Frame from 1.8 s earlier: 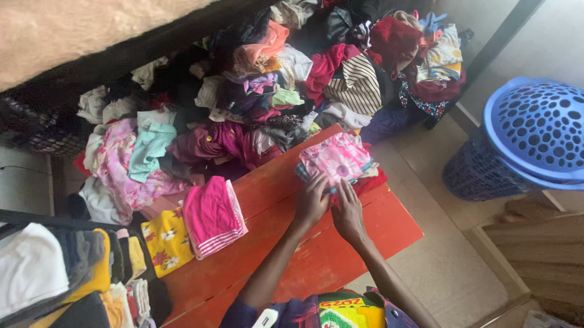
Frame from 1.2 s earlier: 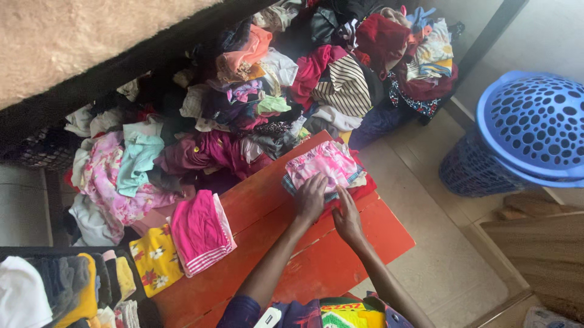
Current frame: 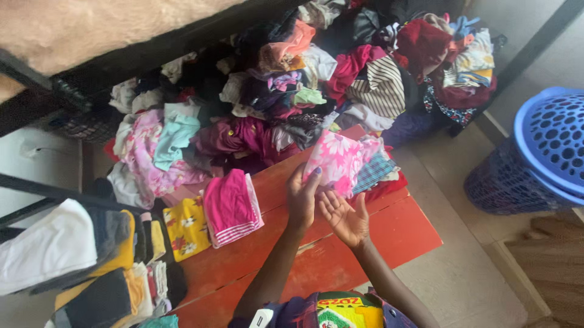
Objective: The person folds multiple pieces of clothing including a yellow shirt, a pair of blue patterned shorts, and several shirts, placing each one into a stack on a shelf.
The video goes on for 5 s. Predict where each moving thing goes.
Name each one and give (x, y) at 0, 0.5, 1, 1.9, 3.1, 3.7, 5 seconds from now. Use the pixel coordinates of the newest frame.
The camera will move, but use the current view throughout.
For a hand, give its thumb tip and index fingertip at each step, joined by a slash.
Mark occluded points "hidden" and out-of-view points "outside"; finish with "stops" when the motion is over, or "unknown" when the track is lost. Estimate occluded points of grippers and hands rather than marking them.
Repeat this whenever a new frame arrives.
pink floral garment: (336, 162) (303, 199) (303, 241) (306, 241) (276, 259) (259, 273) (281, 255)
left hand: (318, 169)/(323, 166) (264, 219)/(258, 205) (262, 270)/(246, 264) (303, 264)/(277, 245) (209, 293)/(212, 281) (191, 311)/(196, 297) (241, 271)/(243, 252)
right hand: (363, 193)/(332, 189) (336, 202)/(328, 195) (331, 236)/(328, 235) (323, 255)/(323, 262) (282, 261)/(276, 251) (259, 301)/(251, 283) (271, 277)/(269, 257)

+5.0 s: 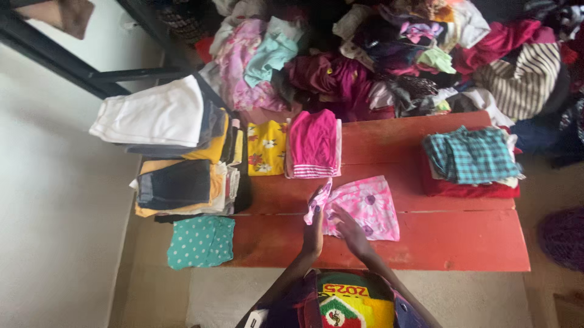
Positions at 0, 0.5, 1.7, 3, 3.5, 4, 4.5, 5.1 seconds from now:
pink floral garment: (356, 208) (352, 205) (362, 203) (365, 203) (395, 206) (391, 217) (377, 209) (364, 182)
left hand: (320, 206)/(323, 189) (363, 237)/(369, 204) (354, 216)/(347, 196) (337, 209)/(334, 207) (386, 225)/(399, 216) (375, 221)/(375, 223) (360, 213)/(357, 202) (349, 190)/(343, 174)
right hand: (335, 222)/(335, 204) (371, 211)/(374, 200) (373, 213)/(372, 193) (357, 221)/(351, 212) (415, 198)/(387, 201) (397, 218)/(392, 210) (384, 211)/(383, 201) (379, 184)/(376, 175)

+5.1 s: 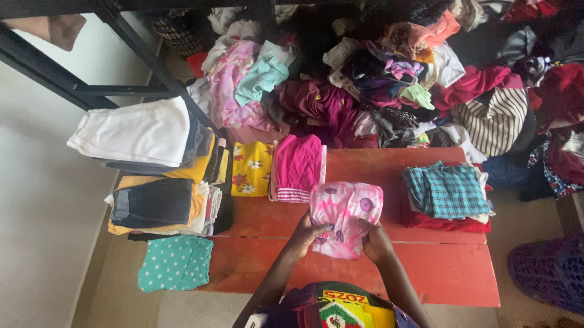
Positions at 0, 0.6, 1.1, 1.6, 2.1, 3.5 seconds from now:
pink floral garment: (345, 218) (325, 202) (303, 161) (299, 163) (299, 165) (295, 161)
left hand: (329, 226)/(325, 208) (311, 211)/(307, 198) (293, 168)/(281, 152) (292, 174)/(273, 148) (291, 180)/(270, 161) (296, 191)/(293, 176)
right hand: (359, 220)/(358, 211) (335, 207)/(334, 199) (312, 173)/(307, 168) (311, 170)/(313, 154) (309, 172)/(312, 156) (304, 200)/(304, 179)

